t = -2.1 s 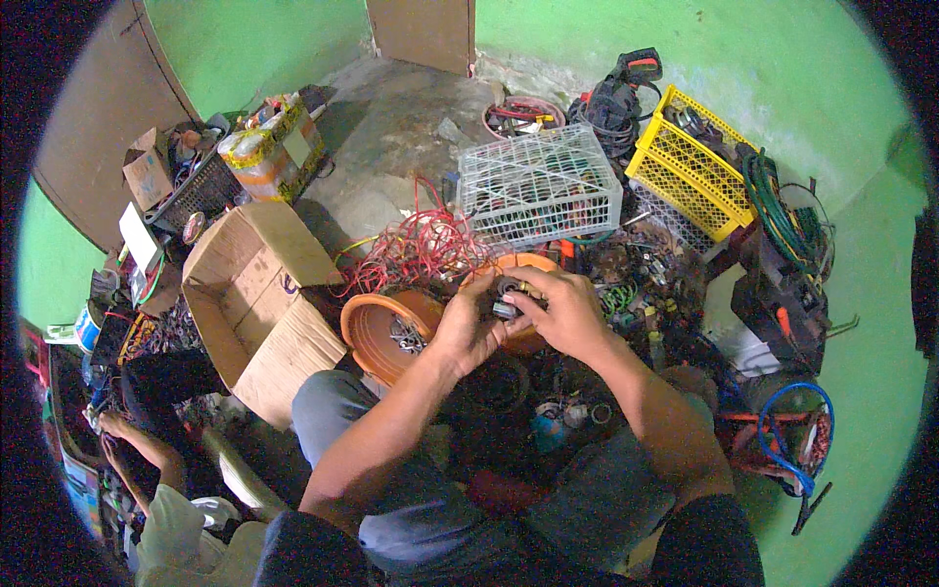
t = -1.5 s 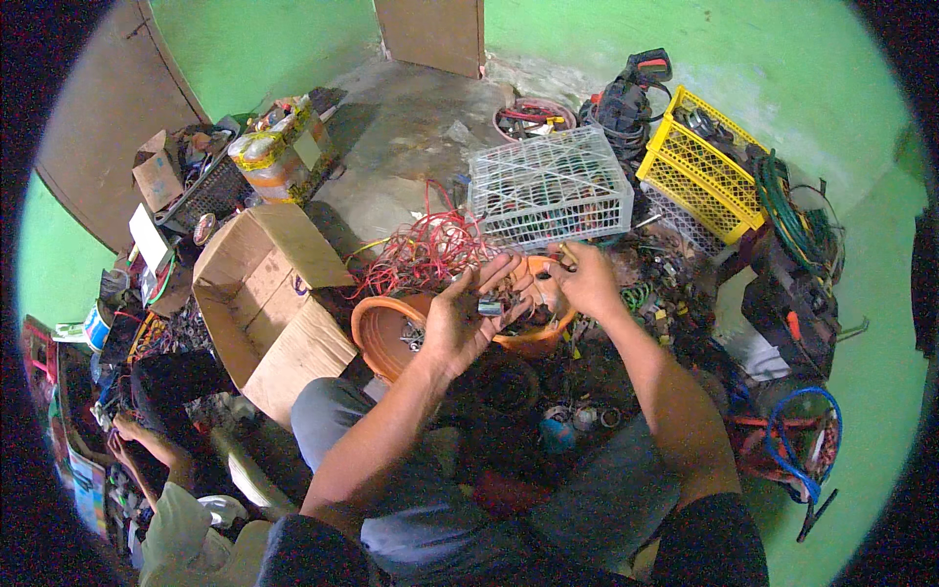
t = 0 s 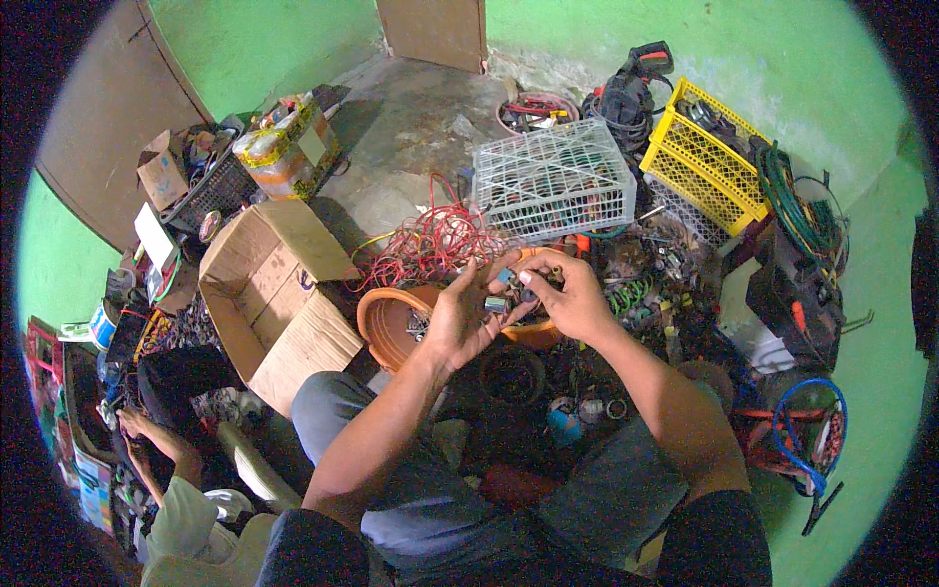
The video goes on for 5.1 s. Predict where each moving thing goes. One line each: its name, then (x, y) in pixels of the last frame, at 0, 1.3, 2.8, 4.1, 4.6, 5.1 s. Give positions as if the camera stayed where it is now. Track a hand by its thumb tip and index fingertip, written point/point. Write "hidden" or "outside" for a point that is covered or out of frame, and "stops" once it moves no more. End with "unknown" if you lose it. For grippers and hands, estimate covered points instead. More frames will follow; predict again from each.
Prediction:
handful of small metal scrap parts: (502, 298) (504, 308) (719, 288) (693, 388) hidden hidden
small copper wire coil: hidden hidden hidden (621, 358) (624, 361) (650, 328)
left hand: (473, 255)/(517, 254) (477, 261)/(517, 258) (617, 356)/(639, 321) (621, 355)/(624, 348) (627, 356)/(628, 351) (643, 319)/(641, 311)
right hand: (525, 277)/(526, 273) (505, 326)/(500, 295) (695, 284)/(696, 283) (693, 383)/(688, 375) (684, 386)/(679, 369) (671, 365)/(666, 341)

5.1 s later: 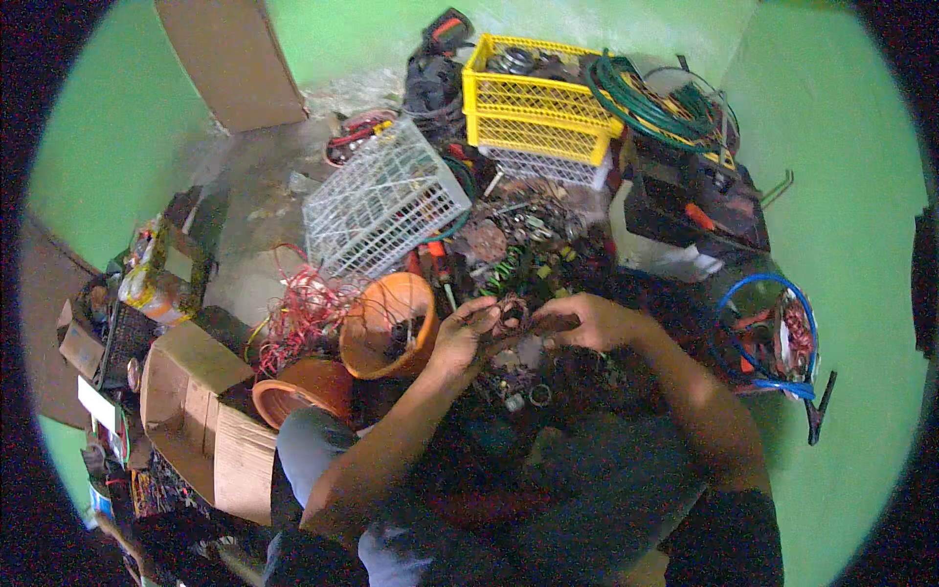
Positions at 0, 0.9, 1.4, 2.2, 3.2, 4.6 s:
small copper wire coil: (511, 316) (322, 281) (346, 262) (340, 247) (356, 249) (367, 255)
left hand: (496, 311)/(494, 302) (296, 270)/(313, 254) (319, 255)/(331, 247) (312, 254)/(330, 248) (335, 261)/(347, 260) (346, 265)/(355, 267)
right hand: (550, 345)/(536, 321) (343, 281)/(340, 271) (361, 244)/(356, 243) (369, 253)/(376, 254) (384, 247)/(385, 231) (360, 280)/(368, 273)

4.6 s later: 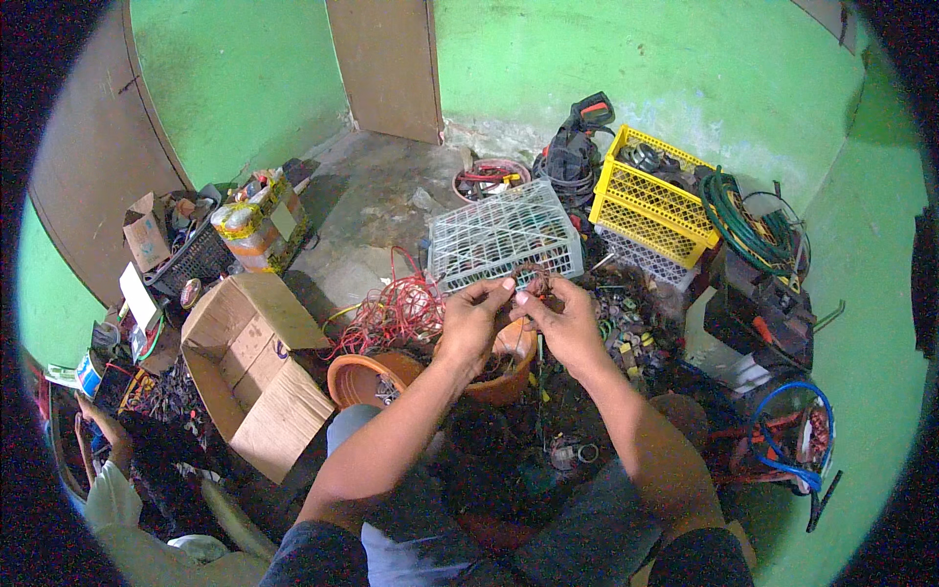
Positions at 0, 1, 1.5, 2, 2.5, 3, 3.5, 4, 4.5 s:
left hand: (509, 282)/(512, 287) (520, 287)/(523, 292) (526, 287)/(523, 288) (527, 299)/(522, 287) (503, 284)/(504, 284) (509, 283)/(520, 274) (521, 287)/(516, 269) (507, 287)/(506, 283) (505, 281)/(504, 279)
right hand: (519, 298)/(524, 295) (546, 286)/(537, 285) (551, 281)/(541, 279) (550, 283)/(546, 279) (542, 284)/(532, 282) (550, 280)/(543, 280) (540, 288)/(538, 292) (549, 281)/(548, 284) (547, 282)/(539, 283)

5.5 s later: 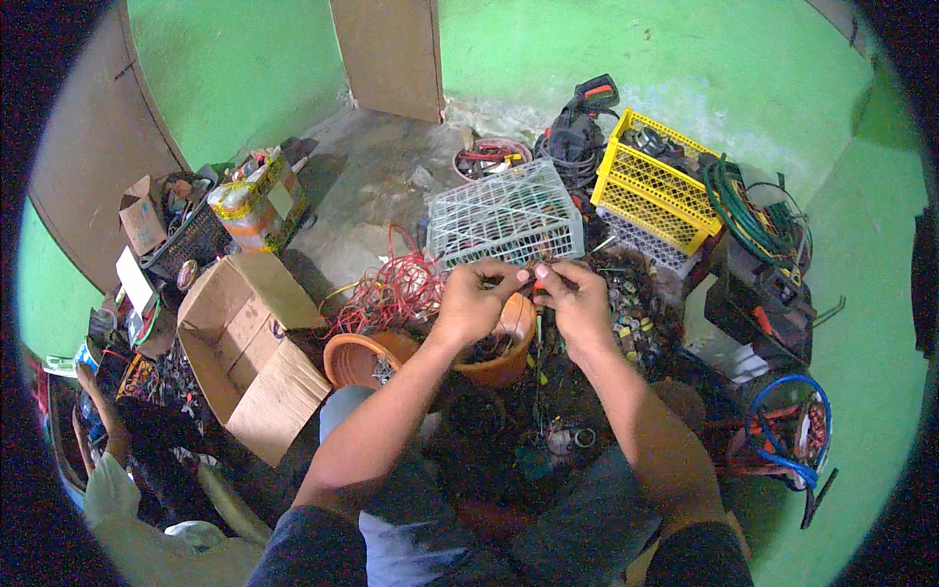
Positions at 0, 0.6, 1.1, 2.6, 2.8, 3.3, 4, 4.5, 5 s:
small copper wire coil: (538, 270) (515, 273) (536, 288) (509, 265) (491, 254) (517, 272) (523, 278) (512, 266) (499, 263)
left hand: (521, 274)/(519, 278) (503, 252)/(509, 259) (519, 268)/(526, 279) (492, 244)/(498, 254) (476, 235)/(482, 247) (503, 254)/(512, 264) (508, 259)/(516, 272) (492, 250)/(496, 256) (479, 251)/(482, 254)
right hand: (537, 273)/(535, 273) (586, 256)/(582, 264) (545, 269)/(527, 275) (587, 253)/(570, 250) (582, 270)/(563, 270) (539, 295)/(535, 297) (551, 277)/(531, 282) (541, 277)/(535, 279) (559, 258)/(556, 265)

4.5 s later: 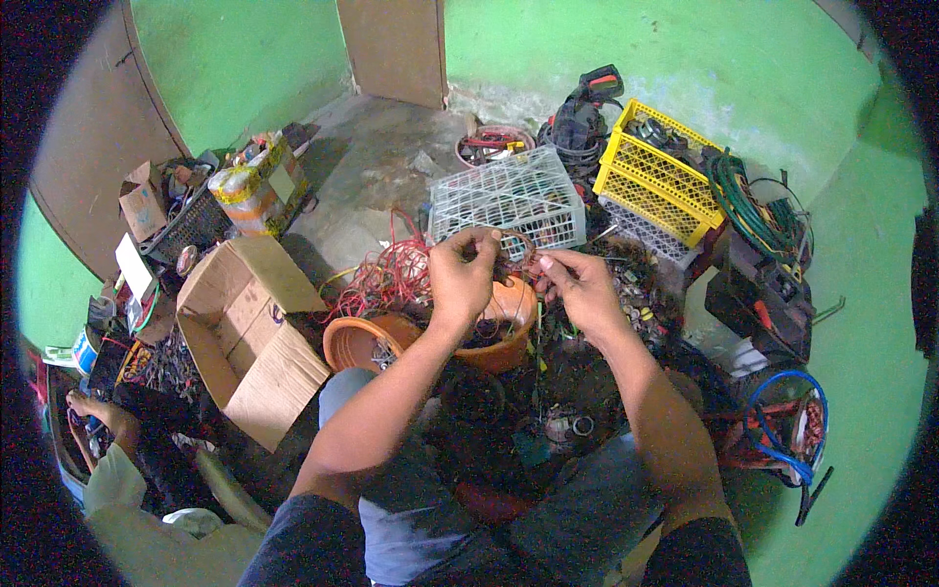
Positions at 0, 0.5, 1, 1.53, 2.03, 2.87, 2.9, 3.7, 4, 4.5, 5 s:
small copper wire coil: (515, 249) (502, 247) (522, 309) (494, 370) (520, 357) (582, 371) (582, 370) (566, 366) (575, 375) (571, 368) (572, 382)
left hand: (496, 233)/(499, 239) (483, 234)/(485, 238) (529, 298)/(524, 303) (497, 322)/(485, 343) (523, 339)/(509, 356) (575, 386)/(578, 358) (574, 380)/(576, 356) (552, 352)/(556, 340) (561, 364)/(565, 351) (558, 360)/(562, 350) (569, 376)/(576, 370)
right hand: (544, 261)/(538, 264) (562, 243)/(559, 250) (591, 291)/(579, 294) (693, 379)/(666, 378) (693, 353)/(704, 328) (615, 361)/(610, 363) (617, 363)/(611, 363) (592, 385)/(586, 368) (592, 381)/(597, 366) (593, 378)/(603, 364) (581, 390)/(571, 381)

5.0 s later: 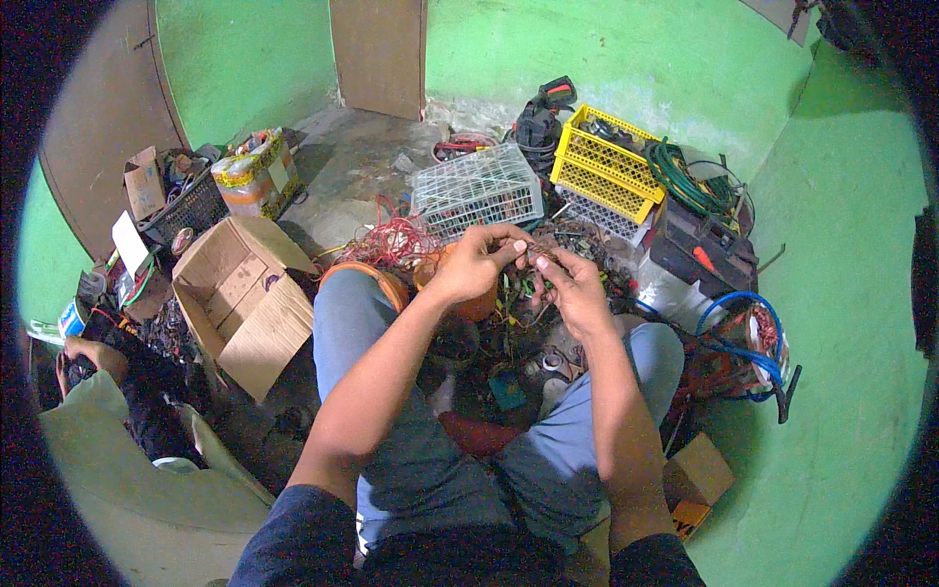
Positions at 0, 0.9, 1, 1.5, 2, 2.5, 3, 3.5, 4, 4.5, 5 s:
small copper wire coil: (530, 257) (517, 247) (511, 245) (514, 242) (524, 253) (519, 251) (529, 254) (536, 257) (531, 251) (507, 246) (506, 239)
left hand: (526, 245)/(532, 248) (510, 232)/(522, 224) (508, 229)/(517, 221) (507, 232)/(507, 224) (514, 243)/(517, 232) (512, 241)/(517, 230) (520, 247)/(521, 236) (531, 252)/(535, 244) (519, 234)/(526, 231) (510, 227)/(518, 219) (508, 235)/(512, 222)
right hand: (537, 262)/(530, 261) (594, 241)/(586, 257) (594, 244)/(586, 258) (554, 257)/(551, 258) (527, 269)/(535, 249) (570, 246)/(569, 241) (539, 263)/(543, 255) (537, 261)/(540, 256) (574, 241)/(564, 243) (604, 231)/(586, 235) (603, 240)/(605, 232)

